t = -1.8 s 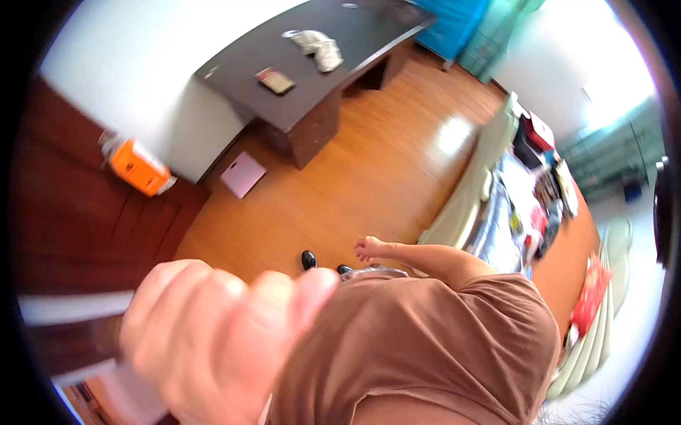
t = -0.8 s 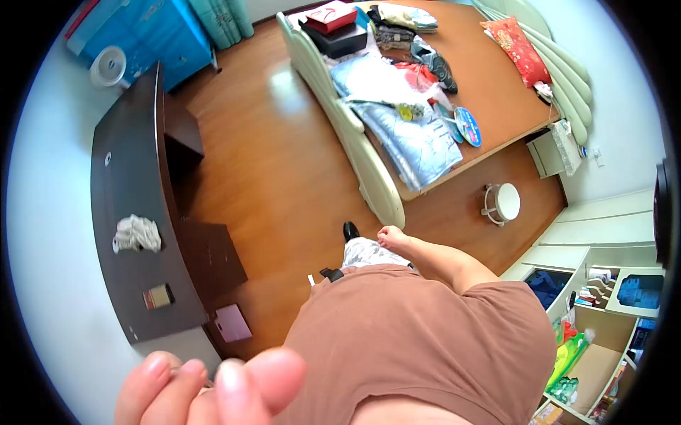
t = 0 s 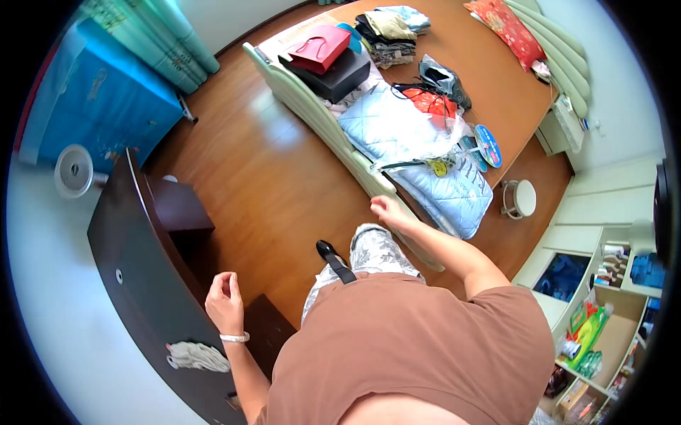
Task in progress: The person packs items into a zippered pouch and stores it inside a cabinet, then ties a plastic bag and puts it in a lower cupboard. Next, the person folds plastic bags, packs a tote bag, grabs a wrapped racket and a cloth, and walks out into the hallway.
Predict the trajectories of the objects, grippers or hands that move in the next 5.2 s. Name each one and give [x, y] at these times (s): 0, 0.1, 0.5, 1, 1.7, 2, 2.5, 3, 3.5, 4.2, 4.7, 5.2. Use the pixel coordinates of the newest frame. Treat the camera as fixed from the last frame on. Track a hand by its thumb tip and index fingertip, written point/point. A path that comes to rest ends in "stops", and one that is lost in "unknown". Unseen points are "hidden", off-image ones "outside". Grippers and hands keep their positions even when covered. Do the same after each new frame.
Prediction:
red plastic bag: [424, 101] [424, 101] [424, 101] [421, 101] [418, 80] [408, 92] [395, 97] [386, 97] [387, 87] stops
red plastic bag: [439, 107] [439, 107] [439, 107] [435, 111] [421, 100] [417, 116] [423, 106] [420, 106] [417, 93] stops
black power cord: [415, 90] [415, 90] [415, 90] [415, 90] [439, 99] [421, 100] [433, 101] [439, 112] stops
left hand: [234, 277]/[232, 280] [231, 246]/[227, 248] [273, 184]/[269, 186] [306, 149]/[301, 151] [406, 94]/[402, 74] [415, 118]/[412, 95] [405, 112]/[396, 109] [392, 113]/[385, 110] [394, 98]/[390, 91] [397, 94]/[395, 88] [395, 107]/[394, 104] [403, 102]/[399, 101]
right hand: [372, 208]/[373, 203] [384, 183]/[387, 177] [448, 120]/[453, 118] [429, 106]/[445, 105] [446, 76]/[428, 87] [424, 101]/[419, 110] [448, 93]/[446, 86] [403, 113]/[403, 102] [403, 97]/[402, 87] [409, 93]/[407, 87] [408, 104]/[406, 96] [411, 103]/[411, 96]

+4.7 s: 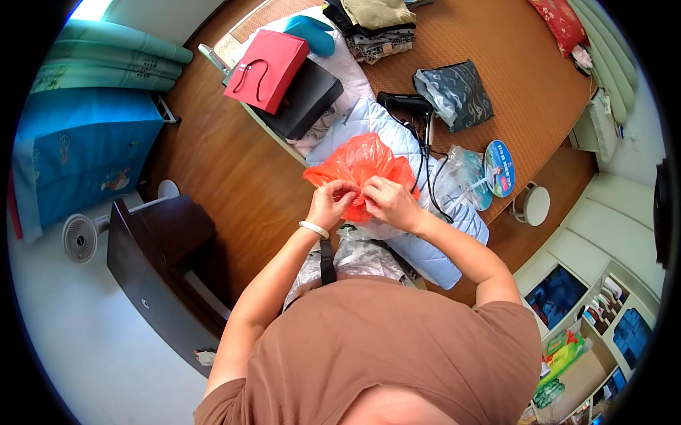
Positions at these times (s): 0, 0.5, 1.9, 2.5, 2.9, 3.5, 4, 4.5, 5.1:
red plastic bag: [389, 184] [390, 182] [384, 187] [385, 184] [379, 187] [376, 199] [375, 196] [373, 198] [378, 206]
left hand: [355, 197]/[356, 190] [362, 200]/[359, 194] [356, 195]/[354, 190] [350, 189]/[344, 179] [344, 186]/[337, 178] [342, 185]/[339, 179] [347, 193]/[342, 188] [345, 196]/[341, 191] [350, 202]/[342, 200]
right hand: [370, 201]/[368, 192] [374, 203]/[373, 197] [372, 196]/[374, 188] [362, 184]/[364, 177] [358, 199]/[360, 188] [354, 195]/[354, 194] [360, 196]/[366, 191] [360, 197]/[358, 189] [363, 202]/[367, 196]

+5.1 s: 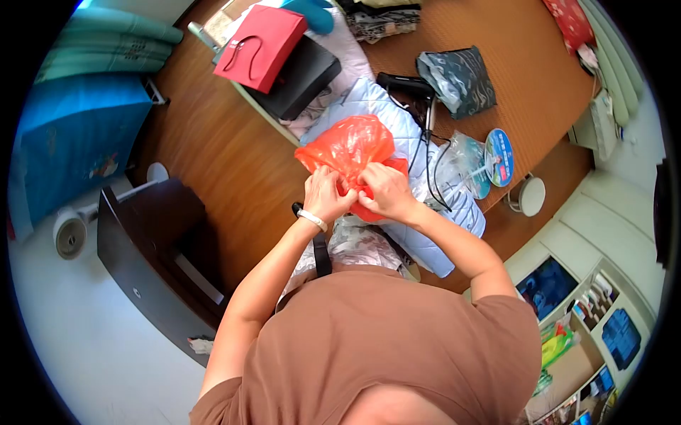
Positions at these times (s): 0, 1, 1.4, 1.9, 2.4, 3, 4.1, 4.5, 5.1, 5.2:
red plastic bag: [349, 142] [350, 141] [345, 143] [340, 144] [340, 147] [336, 151] [286, 188] [247, 217] [324, 292] [341, 313]
red plastic bag: [378, 194] [387, 180] [382, 178] [377, 178] [374, 183] [374, 181] [379, 205] [352, 223] [332, 325] [347, 338]
left hand: [348, 189]/[340, 187] [344, 176]/[343, 168] [346, 182]/[345, 175] [335, 174]/[335, 177] [337, 191]/[341, 182] [328, 201]/[334, 214] [259, 167]/[274, 161] [216, 208]/[229, 199] [321, 326]/[333, 323] [324, 340]/[337, 336]
right hand: [363, 191]/[368, 184] [358, 189]/[361, 183] [362, 192]/[363, 183] [358, 193]/[363, 192] [365, 169]/[362, 181] [363, 202]/[362, 194] [414, 171]/[412, 191] [394, 190]/[387, 213] [302, 333]/[327, 319] [313, 341]/[336, 333]

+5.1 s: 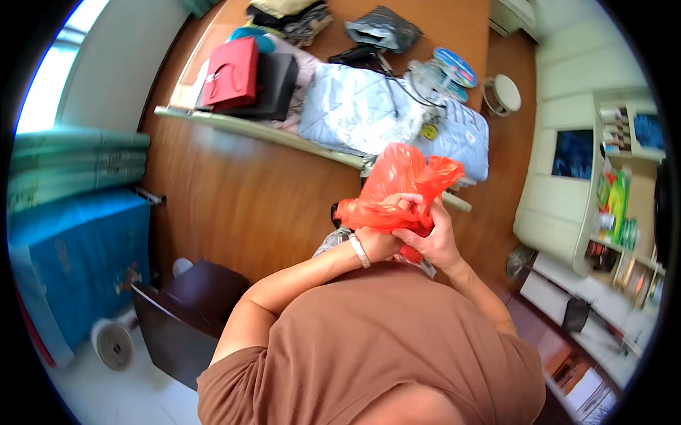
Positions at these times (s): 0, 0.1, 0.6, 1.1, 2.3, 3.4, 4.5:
red plastic bag: [392, 186] [419, 205] [493, 266] [518, 242] [540, 158] [538, 146] hidden
red plastic bag: [420, 207] [444, 221] [527, 273] [516, 239] [540, 165] [541, 155] hidden
left hand: [412, 230]/[420, 215] [424, 252]/[434, 237] [510, 276]/[517, 269] [524, 214]/[523, 218] [539, 167]/[534, 159] [539, 149]/[533, 145] [566, 227]/[564, 223]
right hand: [397, 230]/[411, 193] [414, 240]/[429, 213] [518, 285]/[532, 275] [534, 309]/[531, 305] [577, 196]/[577, 191] [568, 189]/[568, 182] [587, 218]/[588, 215]

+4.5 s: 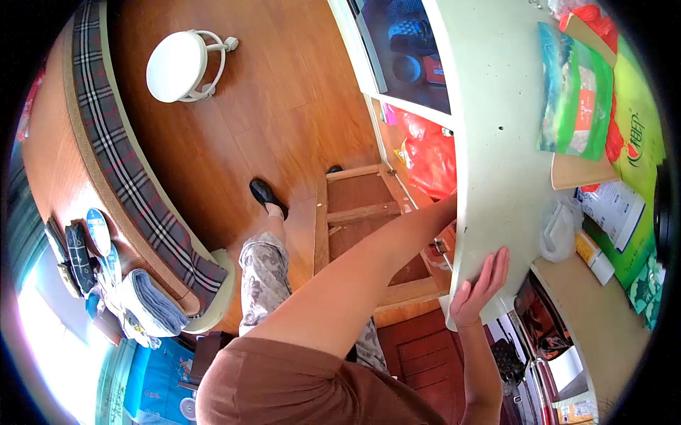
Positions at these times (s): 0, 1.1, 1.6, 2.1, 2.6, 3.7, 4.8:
red plastic bag: hidden [466, 178] [467, 170] [466, 172] [458, 148] [456, 137] hidden
red plastic bag: hidden [441, 156] [441, 152] [444, 165] [450, 180] [457, 177] hidden
cream cupboard door: [372, 236] [372, 236] [372, 236] [372, 236] [372, 236] [372, 236] [399, 190]
left hand: [477, 200]/[474, 186] [450, 155]/[413, 142] [447, 154]/[442, 143] [451, 177]/[436, 150] [432, 142]/[422, 121] [443, 202]/[440, 192] [449, 159]/[412, 125]

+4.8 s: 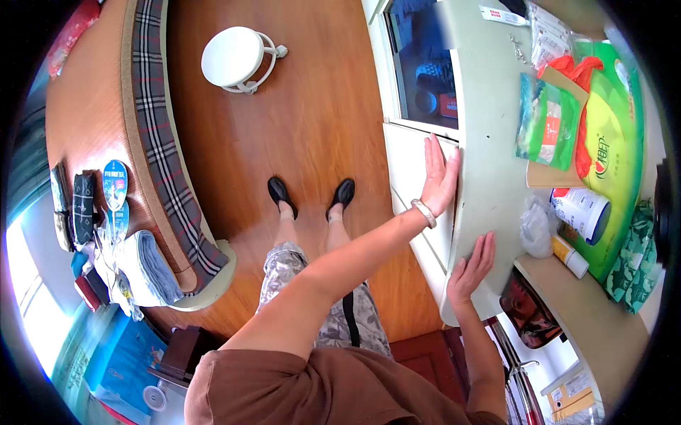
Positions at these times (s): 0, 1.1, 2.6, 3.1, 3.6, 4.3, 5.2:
cream cupboard door: [418, 175] [384, 198] hidden hidden hidden hidden hidden
clear plastic bag: hidden [111, 273] [111, 273] [83, 258] [47, 303] [87, 318] [85, 348]
left hand: [454, 152]/[430, 135] [161, 295]/[167, 292] [120, 301]/[111, 306] [109, 288]/[107, 292] [67, 289]/[68, 295] [94, 336]/[96, 335] [99, 364]/[96, 360]
right hand: [466, 257]/[483, 236] [446, 231]/[468, 218] [106, 258]/[97, 255] [66, 217]/[64, 224] [38, 279]/[37, 284] [65, 272]/[66, 269] [69, 337]/[74, 338]

